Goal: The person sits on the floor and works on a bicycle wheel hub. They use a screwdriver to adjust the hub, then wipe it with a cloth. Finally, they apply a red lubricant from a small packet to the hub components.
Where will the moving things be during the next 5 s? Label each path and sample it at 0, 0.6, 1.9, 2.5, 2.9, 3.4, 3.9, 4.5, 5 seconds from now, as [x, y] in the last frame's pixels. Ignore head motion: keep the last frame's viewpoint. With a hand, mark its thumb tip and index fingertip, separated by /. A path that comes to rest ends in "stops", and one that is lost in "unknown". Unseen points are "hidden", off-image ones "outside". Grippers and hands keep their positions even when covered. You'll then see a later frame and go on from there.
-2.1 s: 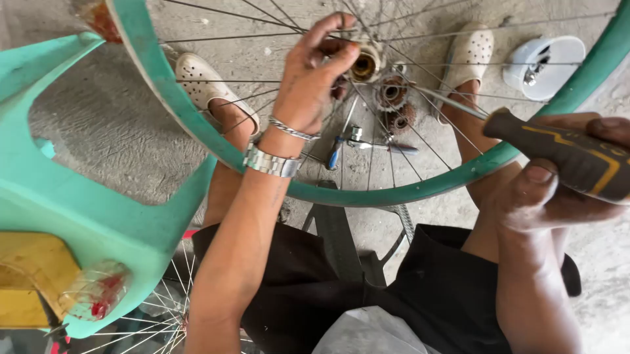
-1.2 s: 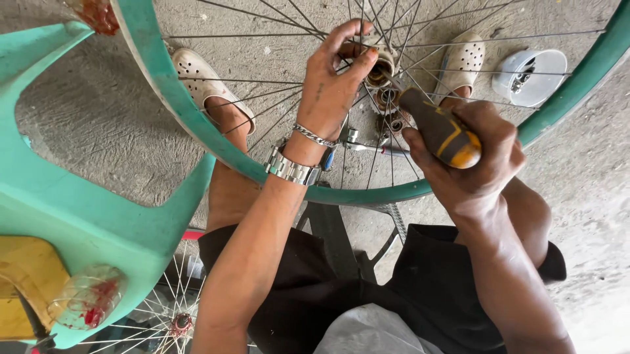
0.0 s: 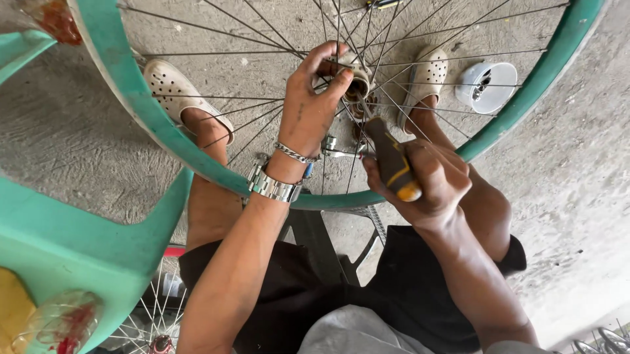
teal bicycle wheel: [353, 81] [355, 82] [222, 28] [253, 39] [279, 53] [303, 104] [236, 108] [257, 106] [263, 98]
black and yellow screwdriver: [382, 140] [386, 138] hidden [587, 96] [577, 261] [292, 250] [311, 198] [376, 76] [389, 78]
left hand: [354, 75]/[348, 53] [355, 73]/[348, 52] [194, 20]/outside [189, 26]/[168, 1] [168, 33]/outside [221, 60]/[254, 72] [216, 83]/[242, 84] [231, 73]/[252, 77] [245, 65]/[253, 72]
right hand: [369, 156]/[405, 157] [375, 154]/[413, 149] [599, 130]/[597, 132] [567, 83]/[556, 85] [562, 305]/[557, 224] [306, 331]/[300, 331] [357, 249]/[304, 236] [407, 88]/[387, 77] [418, 74]/[413, 64]

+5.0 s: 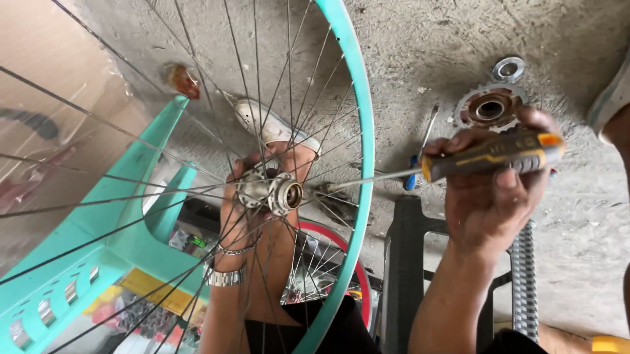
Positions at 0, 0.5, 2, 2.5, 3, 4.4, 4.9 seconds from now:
black and yellow screwdriver: [443, 167] [386, 177] [377, 182] [462, 127] [441, 41] [426, 36] [427, 35]
left hand: [239, 171]/[264, 157] [233, 169]/[254, 163] [236, 190]/[252, 157] [228, 171]/[259, 158] [232, 173]/[258, 163] [237, 167]/[268, 157] [236, 167]/[263, 161]
right hand: [503, 172]/[524, 119] [419, 191]/[439, 150] [397, 201]/[430, 155] [515, 131]/[529, 98] [485, 43]/[501, 36] [456, 32]/[487, 40] [459, 31]/[483, 38]

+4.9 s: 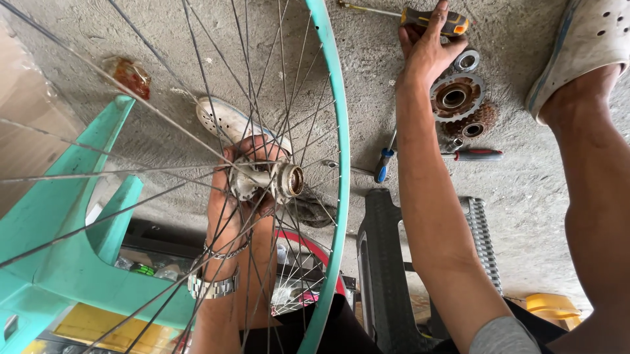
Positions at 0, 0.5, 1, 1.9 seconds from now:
teal bicycle wheel: [267, 180] [268, 179] [286, 175] [310, 6]
black and yellow screwdriver: [408, 16] [410, 13] [494, 33] outside
left hand: [228, 151]/[255, 145] [227, 151]/[260, 142] [251, 155]/[281, 145] [276, 60]/[305, 46]
right hand: [443, 8]/[454, 21] [444, 5]/[454, 19] [598, 31]/[570, 19] outside

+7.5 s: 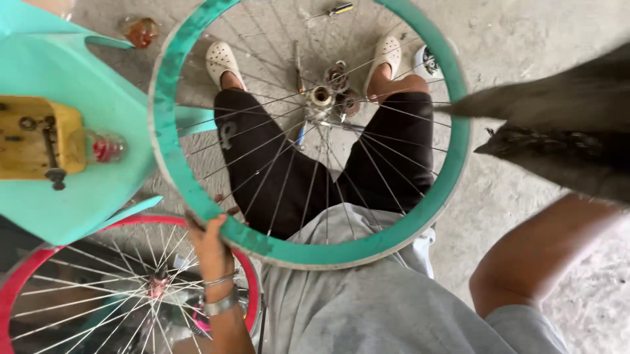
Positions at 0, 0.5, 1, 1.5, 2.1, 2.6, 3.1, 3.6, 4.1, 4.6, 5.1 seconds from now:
dirty gray-brown cloth: hidden [418, 112] [378, 123] [391, 133] [384, 133] [462, 116] [375, 120] [363, 119] [389, 105] [392, 114] [379, 131]
left hand: [227, 220]/[197, 203] [273, 193]/[277, 143] [357, 158]/[355, 114] [349, 121]/[370, 100] [409, 208]/[422, 184] [329, 128]/[312, 97] [321, 138]/[315, 107] [328, 137]/[317, 112] [328, 131]/[313, 100] stops

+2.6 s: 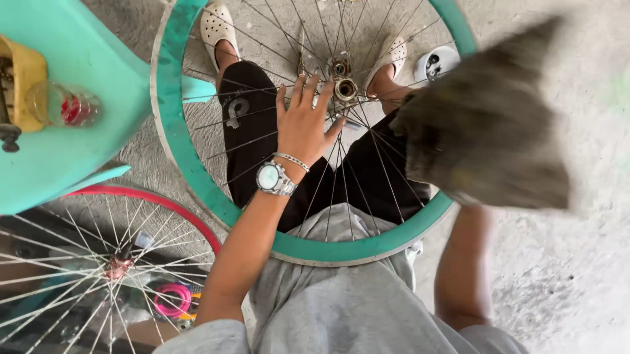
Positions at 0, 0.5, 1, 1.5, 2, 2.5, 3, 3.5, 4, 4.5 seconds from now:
teal bicycle wheel: [343, 95] [332, 96] [330, 100] [340, 92] [343, 95] [342, 94] [341, 96] [340, 102] [346, 95] [346, 95]
dirty gray-brown cloth: [484, 128] [390, 116] [381, 114] [417, 104] [428, 116] [401, 130] [401, 139] [409, 148] [404, 133] [412, 122]
left hand: [343, 117]/[333, 81] [332, 127]/[332, 92] [340, 127]/[332, 98] [342, 120]/[332, 84] [343, 120]/[334, 83] [343, 119]/[334, 83] [344, 119]/[334, 84] [346, 128]/[338, 92] [345, 122]/[338, 87] [343, 121]/[336, 86]
right hand: [439, 142]/[438, 123] [332, 123]/[343, 93] [346, 106]/[344, 88] [462, 33]/[432, 50] [454, 98]/[444, 91] [409, 91]/[409, 85] [370, 95]/[361, 96] [347, 108]/[361, 106] [401, 93]/[398, 91] [443, 76]/[414, 80]

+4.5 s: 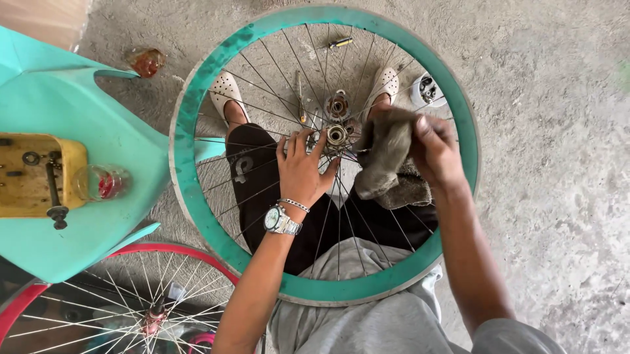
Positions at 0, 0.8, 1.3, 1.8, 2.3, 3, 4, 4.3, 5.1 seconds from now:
teal bicycle wheel: [335, 139] [334, 141] [337, 140] [336, 141] [334, 139] [339, 138] [315, 137] [329, 120] [451, 59]
dirty gray-brown cloth: [392, 157] [398, 170] [401, 170] [406, 166] [408, 155] [398, 169] [534, 200] [547, 245] [437, 165]
left hand: [338, 160]/[326, 131] [338, 162]/[326, 133] [341, 163]/[328, 135] [340, 163]/[328, 133] [339, 161]/[327, 130] [343, 161]/[332, 130] [342, 180]/[353, 154] [367, 144]/[356, 137] [171, 153]/[308, 199]
right hand: [410, 114]/[387, 120] [342, 144]/[333, 136] [358, 135]/[347, 126] [346, 141]/[341, 127] [338, 143]/[333, 131] [360, 136]/[349, 132] [628, 204]/[619, 204] [628, 229]/[612, 233] [467, 123]/[436, 115]

